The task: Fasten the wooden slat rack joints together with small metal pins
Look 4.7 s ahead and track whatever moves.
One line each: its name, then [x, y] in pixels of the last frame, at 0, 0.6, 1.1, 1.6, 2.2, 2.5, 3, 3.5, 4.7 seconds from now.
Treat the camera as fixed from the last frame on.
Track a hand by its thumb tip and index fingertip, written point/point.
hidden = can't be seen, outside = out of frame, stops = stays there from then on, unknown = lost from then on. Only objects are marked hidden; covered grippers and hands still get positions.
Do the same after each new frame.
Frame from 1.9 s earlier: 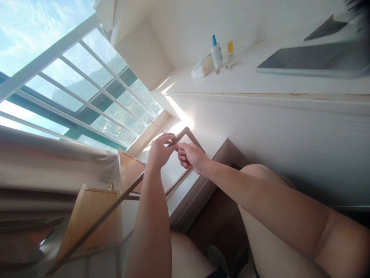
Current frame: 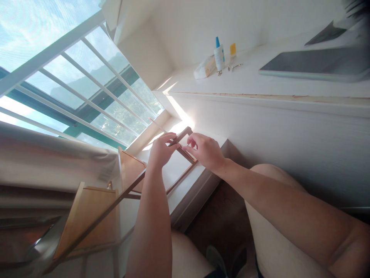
right hand: [183, 148]/[190, 145] [181, 146]/[187, 155] [182, 148]/[184, 151] [182, 150]/[187, 157] [183, 145]/[186, 158] [185, 144]/[189, 158] [183, 145]/[186, 152] [181, 147]/[184, 152] [183, 146]/[187, 156]

